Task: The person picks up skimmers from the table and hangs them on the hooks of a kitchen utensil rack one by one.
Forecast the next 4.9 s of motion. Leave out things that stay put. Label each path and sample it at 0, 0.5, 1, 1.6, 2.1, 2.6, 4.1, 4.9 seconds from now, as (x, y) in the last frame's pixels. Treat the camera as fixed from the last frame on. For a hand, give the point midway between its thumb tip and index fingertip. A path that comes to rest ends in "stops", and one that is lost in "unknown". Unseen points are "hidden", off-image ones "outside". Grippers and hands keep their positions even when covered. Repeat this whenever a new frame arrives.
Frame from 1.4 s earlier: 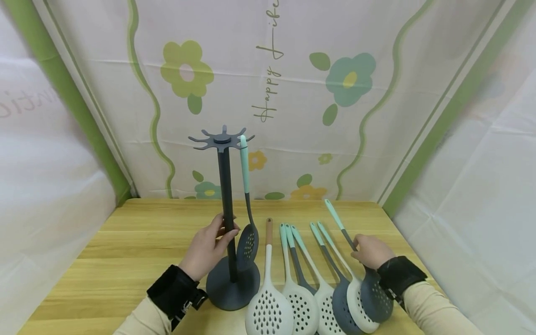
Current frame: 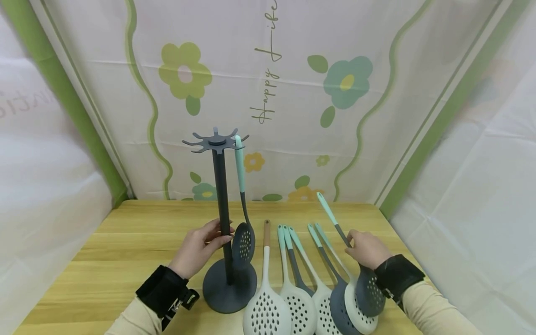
gray skimmer with mint handle: (351, 248) (348, 245) (347, 243) (346, 241) (345, 240) (342, 239) (333, 237) (327, 234)
right hand: (348, 250) (346, 246) (344, 244) (342, 242) (340, 242) (337, 241) (329, 238) (322, 236)

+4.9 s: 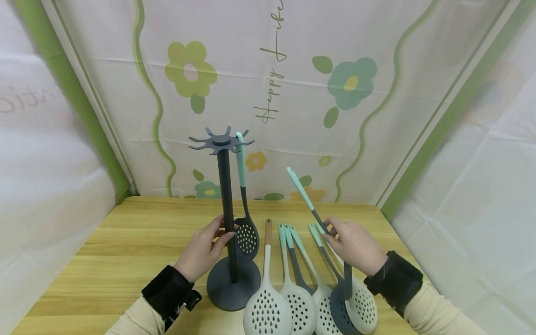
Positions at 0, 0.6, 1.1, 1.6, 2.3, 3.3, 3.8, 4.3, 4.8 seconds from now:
gray skimmer with mint handle: (328, 234) (320, 232) (315, 232) (312, 230) (306, 227) (291, 220) (285, 218) (281, 215) (279, 214)
right hand: (324, 235) (316, 235) (311, 236) (308, 235) (301, 232) (287, 228) (281, 226) (277, 222) (274, 220)

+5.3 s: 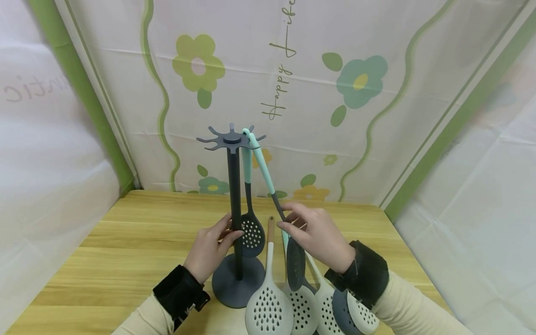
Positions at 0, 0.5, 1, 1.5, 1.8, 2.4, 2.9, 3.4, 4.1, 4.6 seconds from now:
gray skimmer with mint handle: (281, 213) (278, 210) (268, 206) (263, 206) stops
right hand: (277, 219) (273, 217) (264, 216) (259, 218) (258, 218) (260, 217) (275, 222) (284, 225) (296, 225) (303, 228)

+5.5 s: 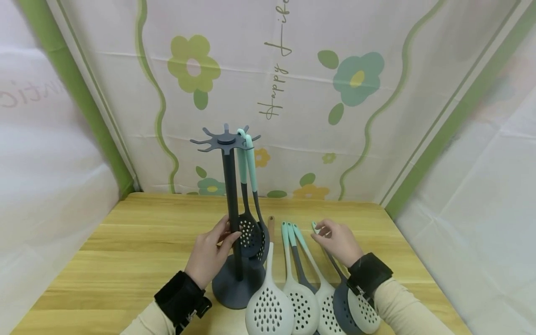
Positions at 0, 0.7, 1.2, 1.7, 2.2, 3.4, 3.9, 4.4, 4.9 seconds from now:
right hand: (314, 235) (326, 243) (330, 247) (335, 252) (339, 254) (343, 262) stops

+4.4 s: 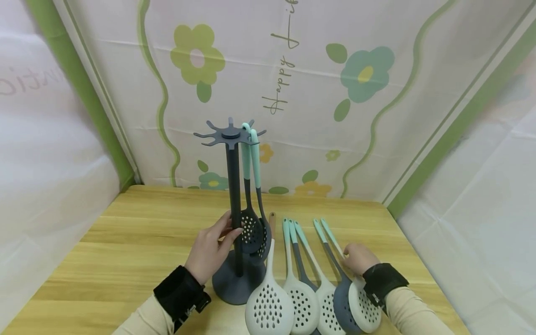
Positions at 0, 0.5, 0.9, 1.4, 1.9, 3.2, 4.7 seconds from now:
right hand: (346, 262) (346, 262) (347, 260) (345, 258) (345, 256) (344, 254) (341, 249)

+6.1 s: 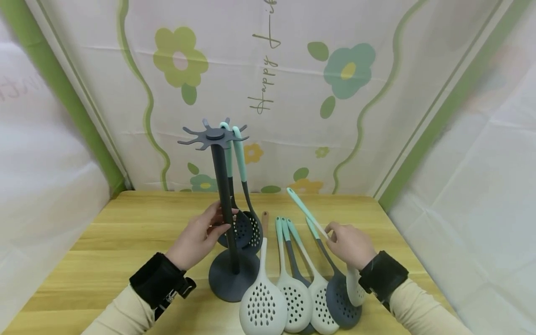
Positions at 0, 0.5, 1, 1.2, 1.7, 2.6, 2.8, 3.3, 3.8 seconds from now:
white skimmer with mint handle: (336, 247) (335, 246) (332, 245) (332, 244) (331, 244) (328, 242) stops
right hand: (329, 240) (327, 240) (324, 239) (323, 239) (322, 239) (320, 237) stops

